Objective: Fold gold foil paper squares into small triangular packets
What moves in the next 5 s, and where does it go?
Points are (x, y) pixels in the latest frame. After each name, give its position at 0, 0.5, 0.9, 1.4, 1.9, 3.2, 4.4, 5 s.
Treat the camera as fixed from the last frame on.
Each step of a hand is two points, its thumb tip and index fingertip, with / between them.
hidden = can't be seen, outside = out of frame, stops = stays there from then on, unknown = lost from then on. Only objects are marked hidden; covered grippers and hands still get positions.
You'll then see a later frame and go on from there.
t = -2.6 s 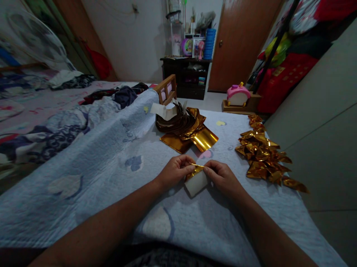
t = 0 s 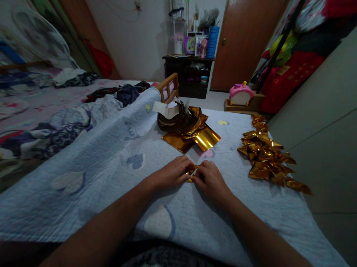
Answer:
gold foil paper with white backing: (192, 174) (192, 174) (192, 173) (192, 173) (192, 172) (192, 171) (193, 173) (197, 168)
right hand: (194, 176)/(196, 179) (195, 176)/(196, 179) (195, 175)/(195, 179) (195, 176)/(195, 178) (195, 175)/(196, 178) (193, 176)/(195, 174) (199, 176)/(204, 170) (200, 175)/(204, 160)

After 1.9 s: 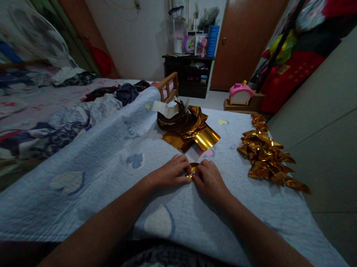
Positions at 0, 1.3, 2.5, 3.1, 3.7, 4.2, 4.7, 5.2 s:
gold foil paper with white backing: (192, 171) (192, 171) (193, 172) (197, 167) (201, 166) (202, 170) (200, 171) (200, 173)
left hand: (191, 180)/(189, 176) (192, 180)/(189, 175) (192, 181)/(192, 173) (195, 176)/(191, 168) (199, 174)/(194, 165) (200, 180)/(195, 177) (198, 179)/(196, 176) (197, 179)/(195, 178)
right hand: (195, 175)/(195, 178) (193, 176)/(195, 174) (198, 176)/(204, 170) (200, 174)/(204, 160) (201, 169)/(206, 159) (203, 170)/(205, 158) (204, 171)/(200, 160) (205, 170)/(201, 165)

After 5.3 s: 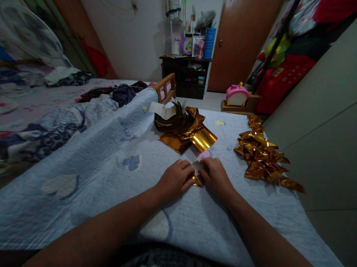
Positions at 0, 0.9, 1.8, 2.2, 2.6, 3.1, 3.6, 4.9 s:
right hand: (201, 170)/(199, 168) (196, 170)/(194, 173) (196, 171)/(194, 176) (196, 172)/(193, 175) (198, 174)/(193, 176) (198, 174)/(193, 176) (200, 174)/(193, 173) (202, 171)/(203, 171)

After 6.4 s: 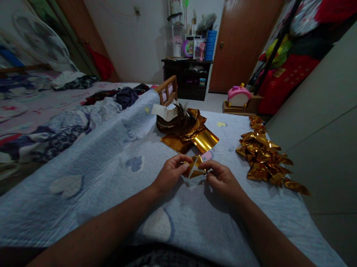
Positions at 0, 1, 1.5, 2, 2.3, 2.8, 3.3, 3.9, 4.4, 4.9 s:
gold foil paper with white backing: (195, 168) (190, 173) (190, 174) (192, 175) (192, 175) (194, 172) (194, 169) (193, 169) (193, 171) (196, 169)
left hand: (192, 165)/(192, 162) (192, 169)/(193, 167) (193, 168)/(195, 167) (196, 173)/(198, 172) (195, 172)/(196, 173) (197, 176)/(201, 175) (195, 172)/(197, 166) (196, 174)/(199, 170) (194, 176)/(195, 169) (195, 174)/(194, 174)
right hand: (206, 174)/(198, 169) (198, 178)/(186, 177) (195, 179)/(187, 180) (196, 176)/(194, 175) (195, 177)/(194, 179) (197, 175)/(198, 176) (204, 173)/(203, 173) (202, 173)/(203, 172) (196, 175)/(198, 174) (201, 170)/(203, 171)

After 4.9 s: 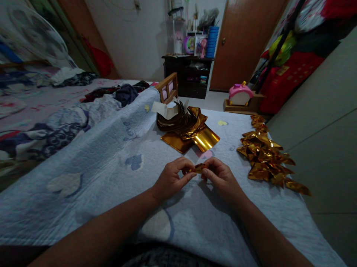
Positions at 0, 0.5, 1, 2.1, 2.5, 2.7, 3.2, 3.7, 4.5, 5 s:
left hand: (196, 173)/(194, 174) (196, 173)/(194, 175) (194, 171)/(192, 169) (199, 172)/(197, 176) (199, 171)/(195, 178) (199, 174)/(193, 181) (199, 174)/(192, 181) (198, 173)/(194, 179) (199, 176)/(191, 183) (198, 175)/(191, 182)
right hand: (202, 170)/(204, 170) (199, 172)/(201, 170) (201, 171)/(202, 169) (198, 173)/(199, 179) (197, 174)/(199, 181) (197, 174)/(200, 181) (199, 174)/(207, 182) (204, 174)/(204, 181) (200, 176)/(202, 178) (206, 175)/(211, 179)

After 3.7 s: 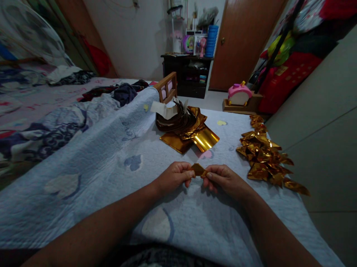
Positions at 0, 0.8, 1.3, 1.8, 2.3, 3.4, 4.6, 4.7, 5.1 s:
gold foil paper with white backing: (198, 171) (200, 171) (201, 171) (199, 170) (200, 171) (195, 172) (199, 180) (198, 179) (198, 173)
left hand: (198, 174)/(194, 179) (199, 177)/(191, 184) (197, 175)/(191, 182) (195, 172)/(190, 181) (198, 175)/(200, 166) (195, 176)/(199, 171) (193, 180)/(196, 177) (193, 181)/(196, 175) (191, 173)/(193, 168)
right hand: (204, 174)/(204, 182) (199, 176)/(202, 179) (206, 176)/(211, 179) (208, 172)/(206, 168) (203, 168)/(203, 165) (199, 175)/(200, 174) (201, 171)/(199, 178) (203, 169)/(200, 177) (204, 175)/(202, 173)

